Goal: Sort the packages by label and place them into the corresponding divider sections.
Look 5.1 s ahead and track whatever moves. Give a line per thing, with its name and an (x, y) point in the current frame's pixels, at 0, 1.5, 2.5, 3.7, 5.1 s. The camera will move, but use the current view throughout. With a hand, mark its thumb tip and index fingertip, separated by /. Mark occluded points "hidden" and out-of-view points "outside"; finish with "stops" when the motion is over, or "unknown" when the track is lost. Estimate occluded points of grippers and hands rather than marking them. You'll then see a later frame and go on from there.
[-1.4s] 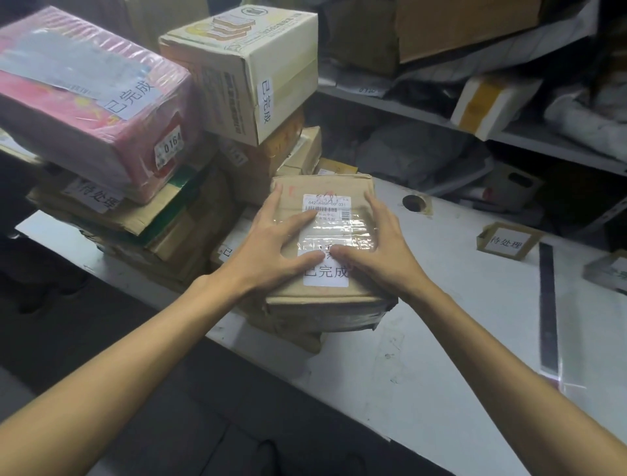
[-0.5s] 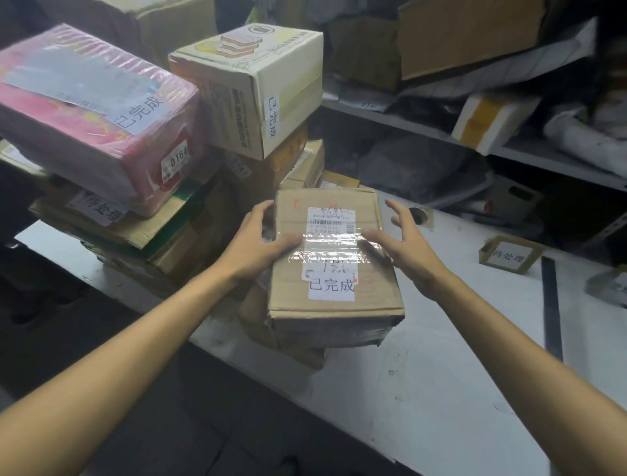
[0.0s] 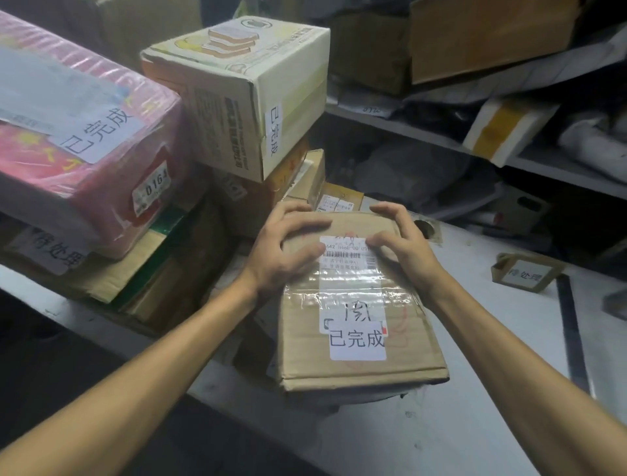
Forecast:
brown cardboard box marked 8685: (355, 299) (403, 296) outside outside outside
left hand: (324, 246)/(328, 224) (378, 413)/(389, 316) unknown
right hand: (365, 242)/(367, 213) (397, 417)/(439, 312) unknown

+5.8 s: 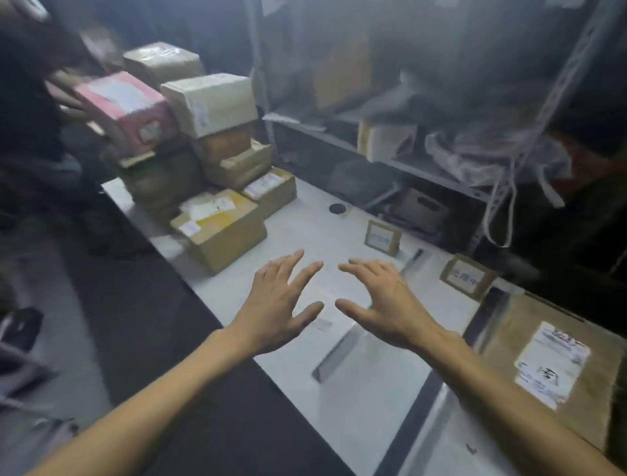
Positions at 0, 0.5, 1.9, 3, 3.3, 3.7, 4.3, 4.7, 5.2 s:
large yellow-taped box labeled 异常件: (219, 228) (219, 228) (253, 249) (252, 261) (256, 265) (256, 261) (265, 261) (268, 270) (261, 276)
left hand: (321, 300)/(318, 263) (163, 265)/(169, 241) (186, 239)/(209, 207) (206, 216)/(220, 212) (211, 224)/(229, 215) (185, 257)/(208, 215) (191, 251)/(214, 217) (197, 262)/(220, 225) (228, 222)/(249, 203)
right hand: (334, 298)/(337, 261) (176, 265)/(187, 243) (183, 239)/(224, 209) (213, 223)/(240, 209) (216, 230)/(245, 214) (191, 247)/(236, 230) (193, 257)/(239, 236) (196, 262)/(245, 245) (245, 229)/(280, 218)

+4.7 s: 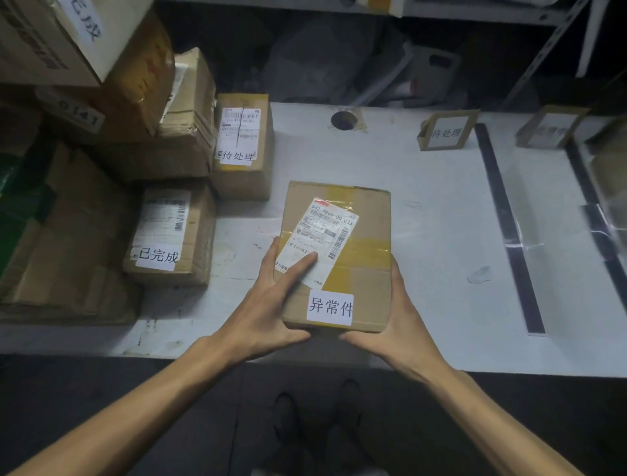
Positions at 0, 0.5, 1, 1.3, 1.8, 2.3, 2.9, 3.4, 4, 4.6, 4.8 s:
large yellow-taped box labeled 异常件: (335, 255) (338, 250) (333, 240) (349, 229) (584, 281) hidden outside outside outside outside outside
left hand: (313, 331)/(318, 251) (323, 236)/(302, 181) (320, 210)/(334, 192) (321, 187)/(346, 184) (550, 170)/(586, 183) outside outside outside outside outside outside
right hand: (334, 338)/(374, 252) (358, 229)/(393, 177) (357, 202)/(358, 184) (380, 186)/(378, 172) (625, 209)/outside unknown

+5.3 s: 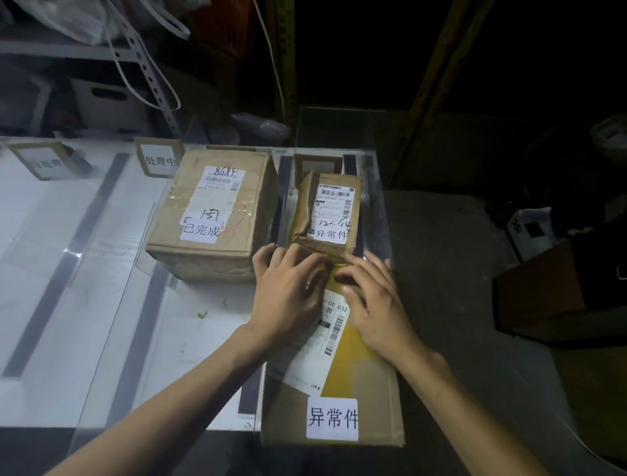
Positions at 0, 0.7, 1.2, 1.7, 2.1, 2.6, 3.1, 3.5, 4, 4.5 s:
large yellow-taped box labeled 异常件: (333, 358) (330, 335) (333, 318) (357, 310) stops
small yellow-taped box labeled 待处理: outside outside outside outside outside outside outside outside outside (16, 216)
left hand: (324, 270)/(328, 263) (310, 460)/(330, 347) (293, 437)/(314, 327) outside unknown
right hand: (346, 286)/(334, 275) (354, 451)/(330, 336) (352, 424)/(331, 314) outside outside outside outside outside outside outside

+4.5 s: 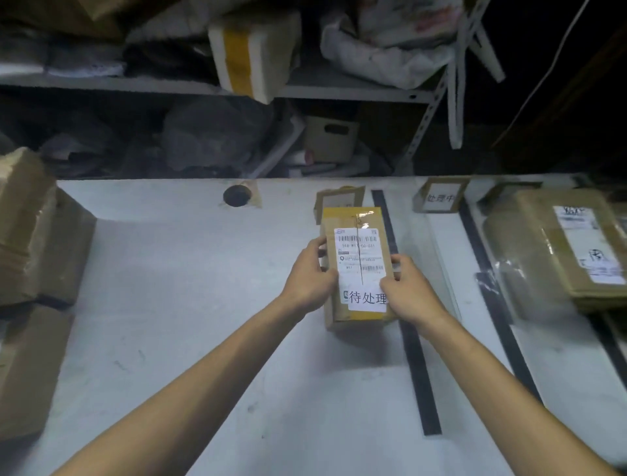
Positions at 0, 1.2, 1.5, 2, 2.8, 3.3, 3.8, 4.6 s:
small yellow-taped box labeled 待处理: (358, 267) (374, 269) stops
cream printed carton: outside outside outside outside (157, 217) (419, 262) outside outside
left hand: (338, 265)/(331, 234) (82, 285)/(109, 272) outside outside (11, 253)/outside (328, 343)/(223, 218) outside/(525, 232) outside
right hand: (382, 277)/(381, 257) (76, 261)/(93, 255) outside outside (149, 197)/(187, 249) (620, 361)/(592, 283) outside/(609, 281) outside

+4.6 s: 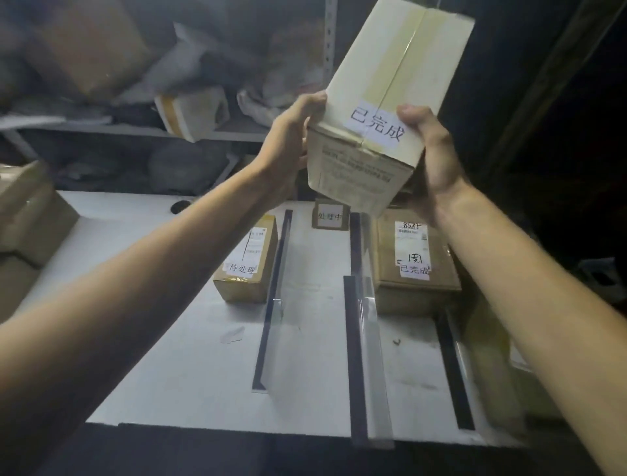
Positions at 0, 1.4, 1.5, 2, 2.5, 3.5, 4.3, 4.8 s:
cream printed carton: (387, 103) (477, 159) (470, 161) (421, 213) (428, 212) hidden hidden hidden
left hand: (325, 101)/(352, 107) (478, 143)/(460, 155) (471, 144)/(456, 156) (412, 207)/(402, 212) (413, 191)/(408, 204) outside outside unknown
right hand: (398, 109)/(367, 127) (517, 156)/(490, 174) (510, 159)/(482, 176) (445, 209)/(429, 218) (453, 206)/(472, 178) outside outside unknown

